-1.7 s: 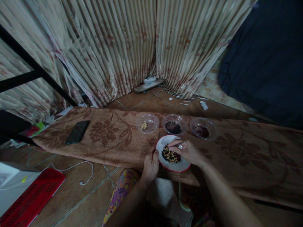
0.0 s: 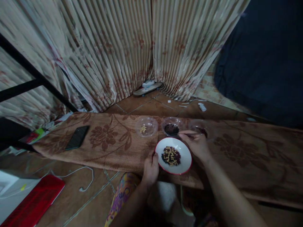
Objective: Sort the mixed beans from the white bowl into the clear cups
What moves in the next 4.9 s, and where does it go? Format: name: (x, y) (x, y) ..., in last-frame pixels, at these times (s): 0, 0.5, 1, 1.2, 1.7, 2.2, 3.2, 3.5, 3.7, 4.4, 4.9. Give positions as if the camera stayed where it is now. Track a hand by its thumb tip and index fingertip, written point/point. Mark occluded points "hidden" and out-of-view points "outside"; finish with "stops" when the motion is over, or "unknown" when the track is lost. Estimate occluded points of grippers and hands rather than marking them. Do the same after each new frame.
metal tweezers: (184, 134) (172, 149) (171, 149) (171, 148) (189, 130) (173, 147) (171, 148) (172, 148) (178, 141) (187, 139) (179, 146)
right hand: (179, 135)/(178, 135) (168, 152)/(166, 152) (167, 151)/(165, 152) (168, 150)/(166, 152) (184, 128)/(183, 129) (169, 151)/(167, 152) (166, 151)/(165, 153) (166, 151)/(166, 153) (175, 140)/(174, 143) (182, 138)/(181, 142) (174, 149)/(173, 151)

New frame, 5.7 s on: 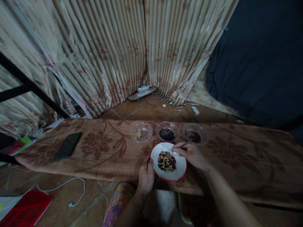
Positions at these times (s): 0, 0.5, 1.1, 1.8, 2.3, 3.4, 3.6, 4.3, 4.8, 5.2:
metal tweezers: (178, 148) (183, 134) (181, 153) (179, 155) (179, 155) (183, 146) (192, 136) (174, 154) (170, 154) (169, 155)
right hand: (173, 150)/(172, 152) (179, 134)/(178, 134) (177, 156)/(175, 157) (174, 159)/(172, 160) (174, 159)/(172, 161) (180, 145)/(179, 147) (183, 134)/(182, 137) (169, 157)/(168, 160) (165, 158)/(164, 160) (164, 158)/(163, 160)

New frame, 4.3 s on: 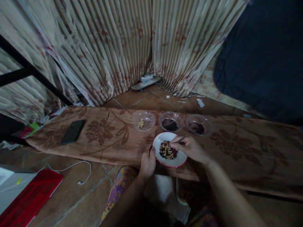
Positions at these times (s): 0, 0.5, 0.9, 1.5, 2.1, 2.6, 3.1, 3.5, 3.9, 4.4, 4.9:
metal tweezers: (176, 143) (172, 143) (171, 143) (177, 137) (189, 125) (176, 140) (174, 141) (173, 141) (172, 142) (173, 142) (178, 135)
right hand: (171, 145)/(170, 148) (167, 146)/(165, 148) (166, 146)/(165, 148) (172, 139)/(171, 142) (184, 124)/(182, 126) (171, 142)/(169, 144) (169, 144)/(168, 146) (168, 144)/(168, 147) (168, 144)/(167, 147) (168, 144)/(167, 147) (175, 135)/(176, 140)

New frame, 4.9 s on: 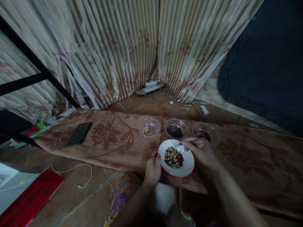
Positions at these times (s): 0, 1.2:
metal tweezers: (185, 143) (155, 122)
right hand: (183, 142)/(183, 148) (153, 123)/(153, 125)

